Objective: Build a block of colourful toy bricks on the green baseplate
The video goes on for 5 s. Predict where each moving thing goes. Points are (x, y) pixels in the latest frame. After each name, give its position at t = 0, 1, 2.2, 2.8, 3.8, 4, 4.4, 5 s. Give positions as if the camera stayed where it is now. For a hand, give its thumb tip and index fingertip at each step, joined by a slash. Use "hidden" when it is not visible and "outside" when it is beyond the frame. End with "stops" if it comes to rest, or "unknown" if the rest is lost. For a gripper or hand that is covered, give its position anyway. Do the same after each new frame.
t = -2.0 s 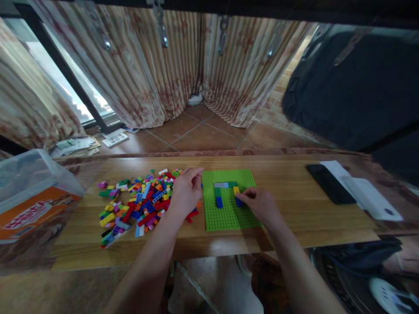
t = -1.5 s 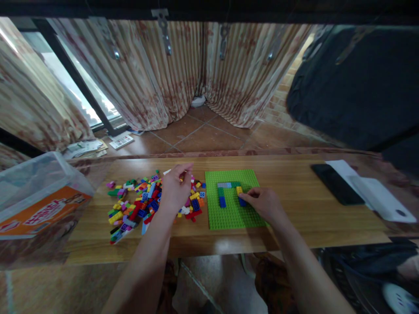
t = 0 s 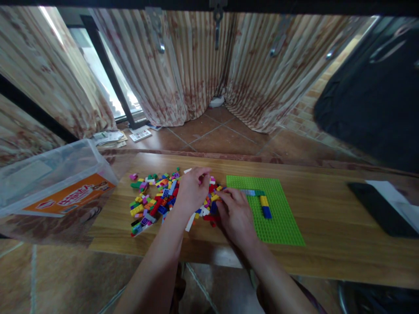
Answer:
yellow brick: (215, 197) (245, 192) (256, 213) hidden hidden (266, 214) stops
left hand: (207, 175)/(213, 172) (216, 181)/(223, 178) (243, 202)/(250, 193) (249, 208)/(242, 186) (248, 208)/(242, 190) (249, 206)/(248, 193) (258, 228)/(262, 216) (262, 235)/(261, 215)
right hand: (220, 202)/(214, 193) (249, 193)/(245, 192) (256, 214)/(248, 208) (253, 214)/(247, 210) (253, 215)/(248, 207) (269, 206)/(263, 198) (278, 197)/(272, 194) (269, 199)/(264, 195)

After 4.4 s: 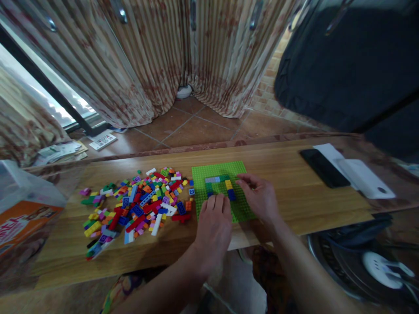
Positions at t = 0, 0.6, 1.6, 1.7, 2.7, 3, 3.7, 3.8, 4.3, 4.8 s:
small light blue brick: (192, 192) (192, 192) hidden hidden (221, 190) (230, 188) (231, 199) (231, 199) hidden hidden
left hand: (226, 213)/(229, 201) (231, 219)/(228, 200) (202, 187)/(203, 176) (197, 186)/(200, 176) (222, 191)/(224, 188) (218, 189)/(220, 185) (219, 195)/(224, 194) (219, 196)/(224, 195) (230, 209)/(234, 201) (230, 211)/(232, 201)
right hand: (239, 180)/(235, 178) (232, 183)/(228, 181) (229, 188)/(228, 177) (229, 188)/(228, 177) (222, 196)/(218, 188) (232, 192)/(228, 189) (233, 201)/(227, 199) (233, 202)/(227, 198) (242, 186)/(236, 187) (240, 187)/(234, 187)

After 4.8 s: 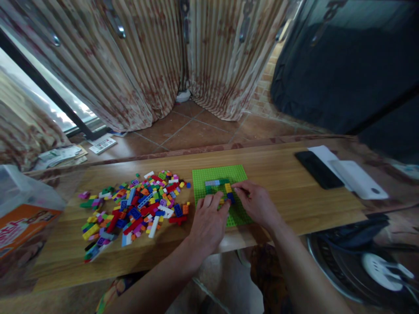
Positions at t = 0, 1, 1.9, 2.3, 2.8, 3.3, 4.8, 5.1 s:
green baseplate: (222, 196) (222, 196) (222, 196) (222, 196) (222, 196) (219, 195) (228, 208) (226, 207)
left hand: (226, 213)/(229, 203) (213, 199)/(217, 190) (215, 203)/(219, 196) (217, 204)/(219, 196) (216, 204)/(218, 195) (212, 205)/(210, 179) (218, 199)/(214, 184) (233, 212)/(217, 188)
right hand: (236, 189)/(230, 189) (234, 192)/(230, 190) (230, 193)/(229, 190) (229, 191)/(230, 190) (229, 191)/(228, 190) (231, 185)/(227, 176) (237, 188)/(234, 183) (233, 188)/(232, 184)

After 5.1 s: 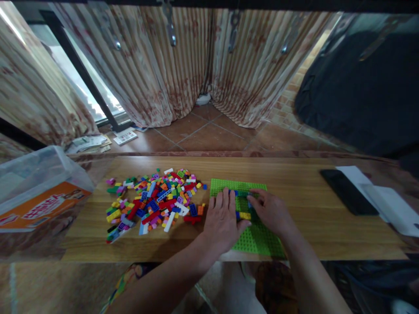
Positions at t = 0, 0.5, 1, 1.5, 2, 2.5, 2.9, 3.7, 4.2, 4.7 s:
small dark blue brick: (193, 209) (193, 209) (193, 209) (194, 211) (193, 211) (207, 198) (209, 197) (214, 195) hidden hidden
left hand: (249, 220)/(234, 193) (253, 222)/(233, 192) (229, 192)/(223, 178) (187, 167)/(190, 164) (188, 169)/(192, 166) (205, 178)/(208, 176) (218, 194)/(221, 192) (212, 192)/(221, 193) (216, 194)/(222, 194) (215, 194)/(222, 194)
right hand: (250, 196)/(249, 192) (247, 194)/(248, 192) (248, 189)/(249, 189) (193, 217)/(188, 207) (189, 217)/(183, 209) (205, 204)/(203, 194) (213, 198)/(214, 184) (211, 201)/(212, 184) stops

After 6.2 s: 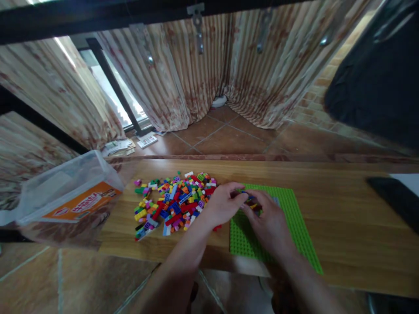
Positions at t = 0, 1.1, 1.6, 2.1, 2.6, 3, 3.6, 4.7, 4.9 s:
small dark blue brick: (234, 194) (214, 208) stops
dark green brick piece: (140, 190) hidden hidden hidden (219, 198) (235, 199) (233, 202) (232, 192) (230, 192)
left hand: (246, 196)/(248, 190) (147, 179)/(141, 176) (149, 191)/(147, 190) (144, 184)/(145, 189) (226, 189)/(228, 187) (237, 189)/(237, 195) (232, 191)/(230, 205) (230, 184)/(230, 198) (230, 184)/(228, 197)
right hand: (242, 203)/(243, 194) (214, 211)/(217, 202) (217, 209)/(219, 202) (220, 206)/(219, 201) (231, 193)/(223, 192) (236, 194)/(235, 189) (232, 195)/(231, 191) (230, 193)/(229, 193) (230, 194)/(227, 197)

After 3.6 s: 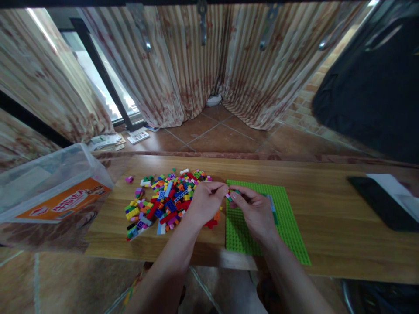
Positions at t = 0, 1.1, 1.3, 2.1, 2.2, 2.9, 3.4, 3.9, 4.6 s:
dark green brick piece: (232, 199) (232, 188) (231, 189) (229, 193) (229, 192) (228, 189) (233, 188) (231, 190) (226, 196)
left hand: (229, 189)/(227, 202) (228, 181)/(227, 196) (227, 182)/(225, 194) (221, 181)/(227, 204) (220, 180)/(225, 204) (228, 183)/(227, 193) (196, 170)/(201, 180) (177, 166)/(187, 182) (186, 167)/(192, 181)
right hand: (230, 193)/(228, 188) (228, 191)/(226, 190) (227, 191)/(224, 195) (225, 194)/(225, 204) (226, 193)/(225, 203) (225, 195)/(224, 193) (236, 188)/(228, 188) (234, 190)/(225, 190) (225, 194)/(218, 197)

